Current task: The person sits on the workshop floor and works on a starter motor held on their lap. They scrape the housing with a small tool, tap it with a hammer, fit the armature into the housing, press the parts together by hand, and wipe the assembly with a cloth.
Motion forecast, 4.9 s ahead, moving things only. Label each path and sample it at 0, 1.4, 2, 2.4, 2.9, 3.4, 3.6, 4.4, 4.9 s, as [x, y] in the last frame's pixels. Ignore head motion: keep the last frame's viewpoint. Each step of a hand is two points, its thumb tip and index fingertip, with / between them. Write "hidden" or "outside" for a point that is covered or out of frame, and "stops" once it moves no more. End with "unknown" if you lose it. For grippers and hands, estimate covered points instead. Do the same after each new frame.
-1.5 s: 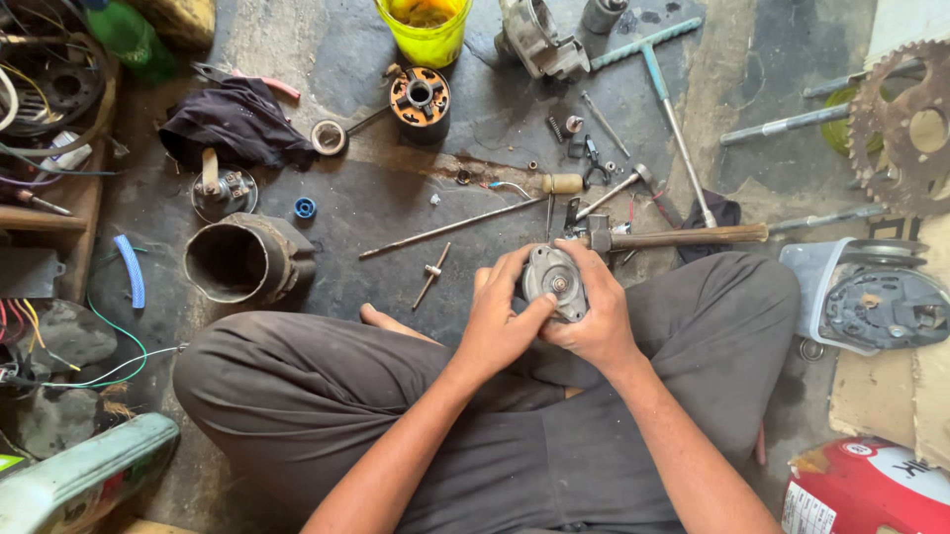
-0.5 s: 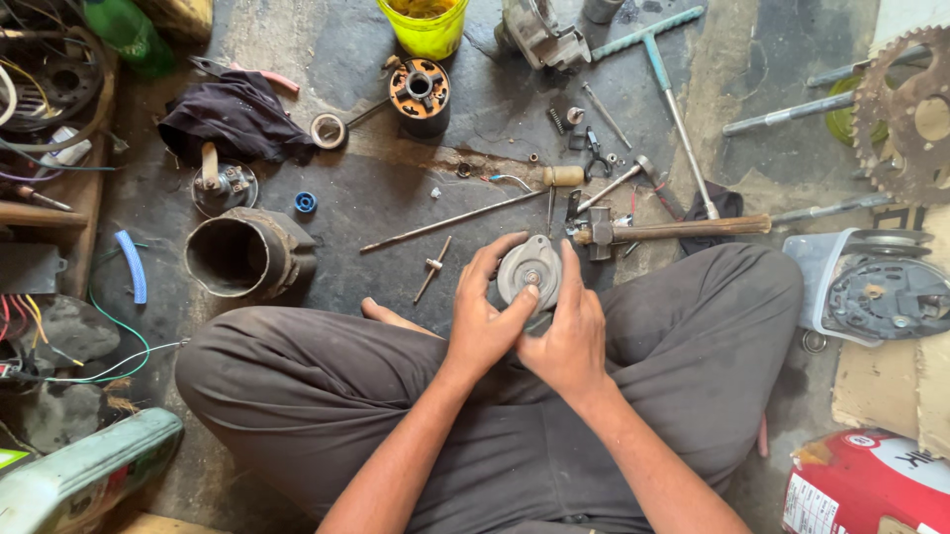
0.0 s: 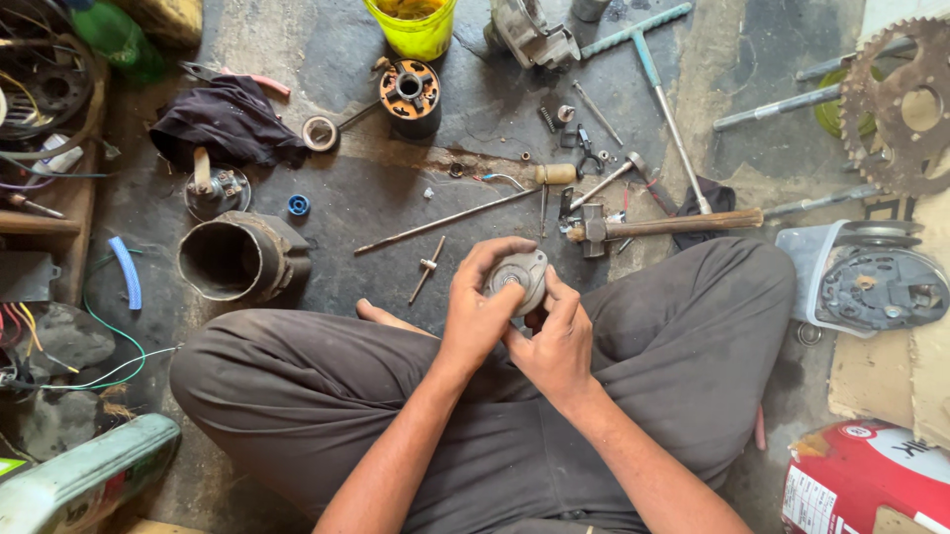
gray metal end cover: [517, 282] hidden [589, 291] [606, 298] [605, 302] [592, 298] [587, 298] [598, 298] [594, 272]
left hand: [510, 288]/[526, 247] [606, 349]/[604, 323] [605, 322]/[605, 283] [592, 315]/[599, 279] [589, 315]/[599, 283] [585, 314]/[590, 278] [580, 314]/[584, 279] [585, 306]/[593, 277] [589, 285]/[595, 254]
right hand: [500, 315]/[549, 269] [583, 366]/[587, 343] [574, 289]/[589, 281] [617, 333]/[609, 231] [617, 349]/[637, 268] [563, 321]/[595, 262] [563, 321]/[591, 263] [625, 302]/[632, 246] [612, 291]/[636, 239]

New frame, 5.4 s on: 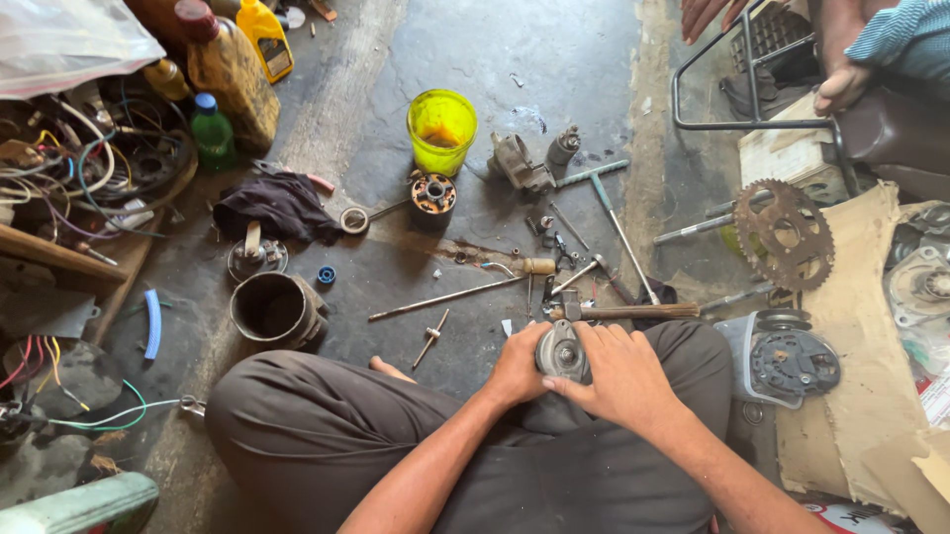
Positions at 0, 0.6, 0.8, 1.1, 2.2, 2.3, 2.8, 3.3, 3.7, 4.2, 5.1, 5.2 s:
gray metal end cover: [563, 353] [561, 367] [560, 362] [575, 362] [587, 396] [589, 401] [596, 382] [584, 371] [590, 393] [584, 385] [562, 400] [562, 397]
starter motor armature: hidden hidden hidden hidden hidden [548, 375] [542, 345] [540, 348] [536, 351] [538, 363] [518, 370] [515, 371]
left hand: [560, 367]/[559, 334] [555, 370]/[567, 338] [567, 374]/[568, 336] [565, 371]/[568, 343] [581, 395]/[585, 375] [571, 406]/[581, 375] [570, 354]/[572, 341] [553, 373]/[568, 333] [562, 365]/[570, 348] [554, 380]/[569, 349] [539, 372]/[549, 352] [532, 374]/[544, 351]
right hand: [551, 385]/[575, 326] [598, 381]/[546, 336] [591, 364]/[566, 322] [599, 327]/[615, 303] [621, 433]/[574, 381] [614, 437]/[576, 377] [610, 341]/[570, 386] [569, 393]/[571, 344] [618, 358]/[565, 396] [586, 426]/[584, 368] [561, 437]/[555, 375] [553, 432]/[554, 374]

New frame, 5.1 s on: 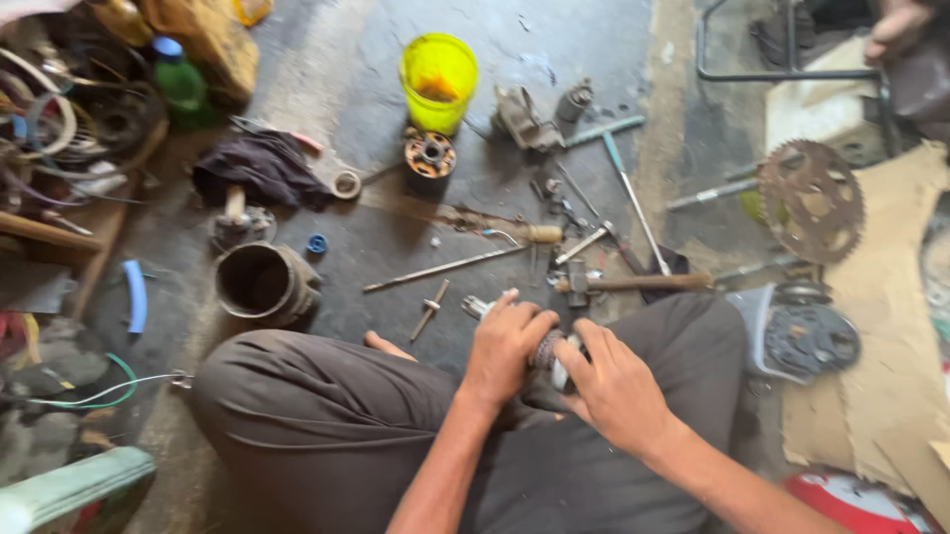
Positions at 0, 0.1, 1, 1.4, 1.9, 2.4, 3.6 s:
gray metal end cover: [566, 366] [565, 364] [555, 346] [556, 355] [561, 356] [578, 353] [580, 362]
starter motor armature: [521, 335] [518, 337] [509, 321] [508, 312] [512, 321] [526, 325] [529, 329]
left hand: [542, 338]/[553, 318] [535, 340]/[548, 317] [532, 327]/[537, 304] [531, 321]/[542, 305] [530, 331]/[545, 310] [544, 331]/[558, 314] [546, 333]/[560, 314]
right hand: [563, 402]/[559, 342] [555, 397]/[558, 341] [551, 387]/[556, 329] [567, 320]/[538, 344] [557, 389]/[568, 338] [563, 356]/[567, 330] [590, 366]/[589, 322]

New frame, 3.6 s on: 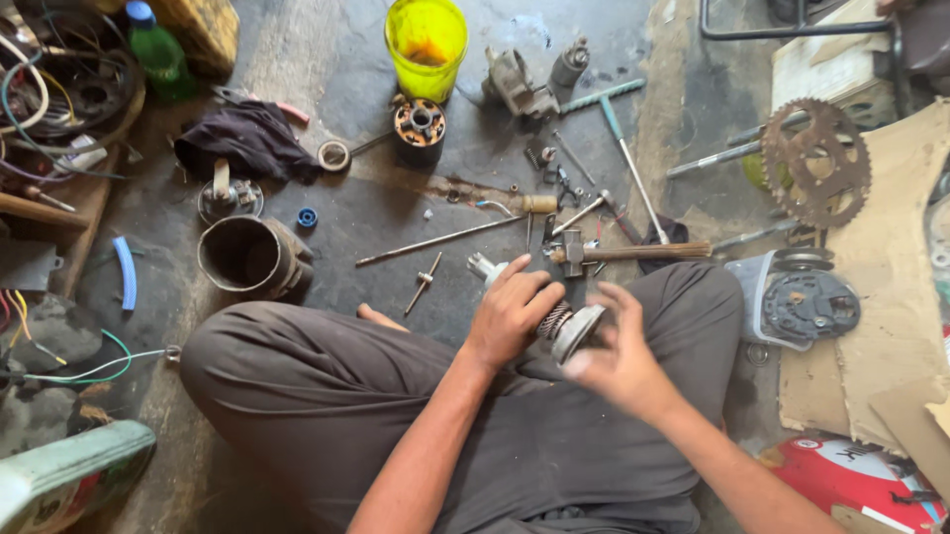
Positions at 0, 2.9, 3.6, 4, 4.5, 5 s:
gray metal end cover: [577, 334] hidden hidden [543, 279] [552, 297] [561, 297]
starter motor armature: [527, 301] hidden hidden [496, 258] [506, 267] [506, 264]

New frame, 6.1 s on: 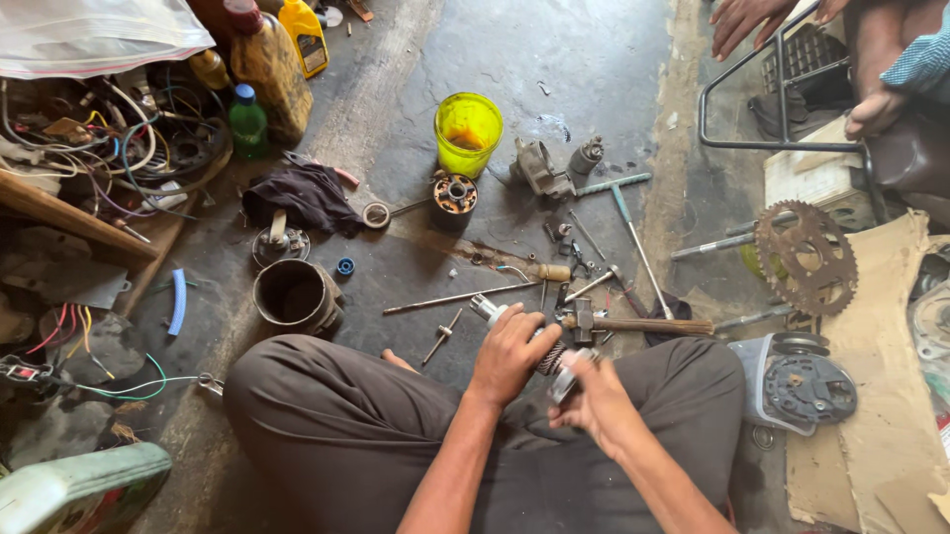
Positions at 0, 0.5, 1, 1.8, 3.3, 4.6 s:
gray metal end cover: [570, 378] [628, 361] [620, 298] [611, 298] stops
starter motor armature: [524, 340] [485, 311] [513, 336] [529, 353] [520, 352] [543, 359]
small dark cloth: [669, 311] [669, 311] [669, 311] [669, 311] [673, 317] [574, 354]
left hand: [541, 344]/[555, 328] [502, 312]/[487, 287] [529, 346]/[512, 321] [545, 355]/[532, 331] [523, 355]/[523, 329] [543, 369]/[556, 337]
right hand: [569, 359]/[565, 359] [600, 374]/[641, 325] [601, 311]/[628, 270] [566, 367]/[555, 340] [666, 310]/[676, 289] [591, 390]/[585, 367]

